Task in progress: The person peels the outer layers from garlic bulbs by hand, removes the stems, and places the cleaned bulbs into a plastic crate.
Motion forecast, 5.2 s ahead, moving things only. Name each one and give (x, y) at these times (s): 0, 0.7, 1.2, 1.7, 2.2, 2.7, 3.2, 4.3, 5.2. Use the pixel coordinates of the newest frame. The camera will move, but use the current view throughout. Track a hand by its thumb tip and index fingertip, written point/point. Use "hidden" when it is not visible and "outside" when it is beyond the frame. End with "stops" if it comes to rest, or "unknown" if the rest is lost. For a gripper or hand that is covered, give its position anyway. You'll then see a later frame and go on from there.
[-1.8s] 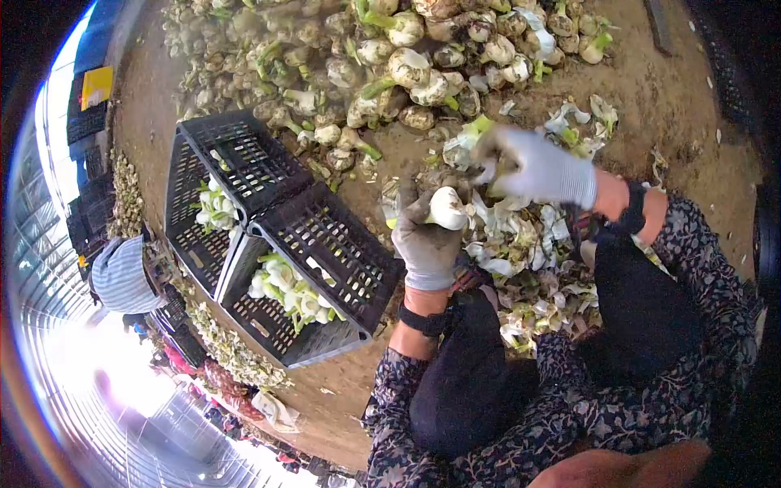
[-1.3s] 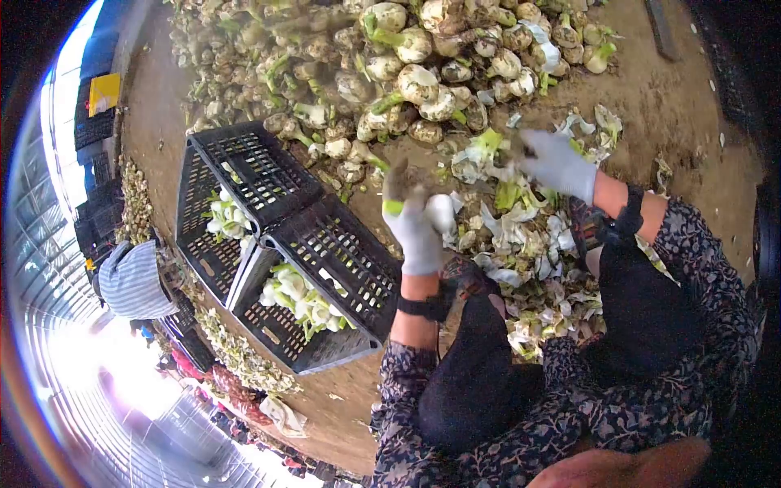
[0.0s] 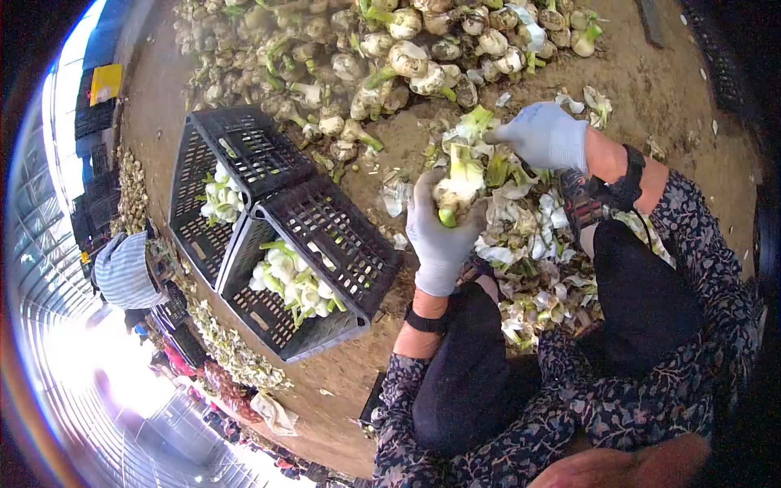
small white peeled garlic bulb: (449, 218) (473, 218) (476, 232) (474, 240) (475, 219) (480, 209) (489, 207) (484, 250) (484, 250)
large garlic bulb: (458, 187) (459, 147) (467, 182) (516, 113) (493, 90) (505, 106) (491, 133) (476, 191) (473, 185)
yellowish garlic bulb with thick stem: (408, 59) (408, 59) (408, 59) (408, 59) (408, 59) (430, 95) (454, 116) stops
left hand: (477, 203)/(438, 173) (457, 166)/(455, 153) (470, 202)/(460, 170) (473, 203)/(478, 173) (466, 182)/(466, 176) (469, 173)/(472, 171) (489, 170)/(459, 136) (481, 205)/(468, 188) (477, 213)/(449, 183)
right hand: (508, 154)/(491, 137) (479, 159)/(473, 150) (503, 151)/(496, 138) (517, 104)/(513, 99) (538, 156)/(541, 143) (540, 108)/(531, 82) (504, 153)/(499, 122) (492, 182)/(502, 170) (491, 184)/(474, 160)

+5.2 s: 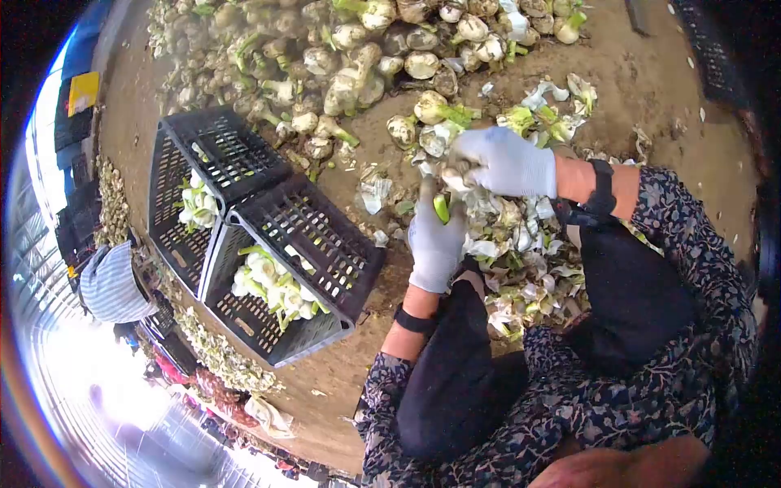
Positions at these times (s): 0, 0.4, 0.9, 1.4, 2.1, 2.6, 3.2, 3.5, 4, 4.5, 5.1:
large garlic bulb: (454, 179) (450, 204) (439, 204) (443, 206) hidden hidden hidden hidden hidden hidden hidden
garlic bulb with green stem: (402, 129) (402, 129) (402, 129) (402, 129) (402, 129) (405, 129) (443, 175) (446, 187) (425, 198) (412, 190) (453, 214)
left hand: (459, 208)/(429, 177) (470, 211)/(464, 188) (457, 216)/(433, 175) (467, 227)/(418, 169) (259, 279)/(204, 311) (411, 139)/(391, 111) (466, 182)/(429, 131) (465, 197)/(428, 149) (370, 188)/(432, 158) (392, 190)/(405, 174) (434, 212)/(447, 181)
right hand: (473, 178)/(454, 153) (466, 206)/(447, 188) (497, 131)/(487, 119) (449, 204)/(427, 165) (514, 221)/(498, 214) (508, 191)/(493, 173) (459, 154)/(449, 149) (489, 134)/(480, 122) (454, 178)/(450, 174) (455, 177)/(437, 170) (491, 144)/(478, 127)

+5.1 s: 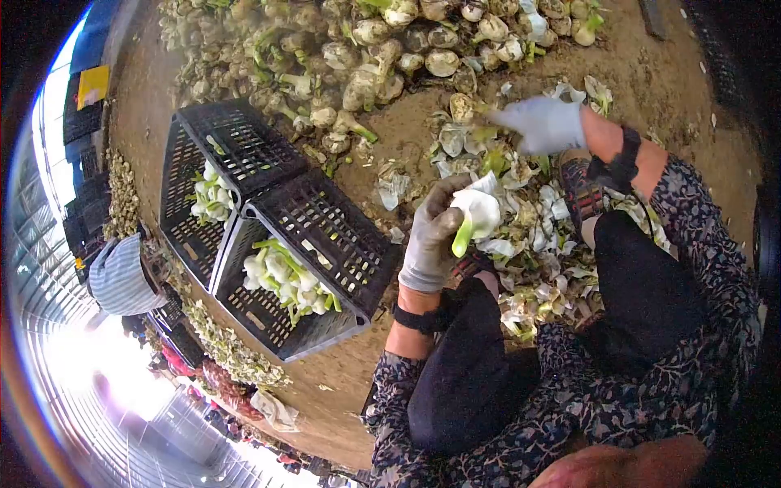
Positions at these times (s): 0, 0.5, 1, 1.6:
garlic bulb with green stem: (475, 211) (440, 182) (424, 198) (444, 176)
left hand: (459, 209)/(470, 179) (401, 186)/(433, 160) (412, 185)/(398, 169) (416, 162)/(401, 142)
right hand: (511, 143)/(498, 125) (470, 200)/(457, 187) (498, 163)/(492, 139) (471, 169)/(477, 164)

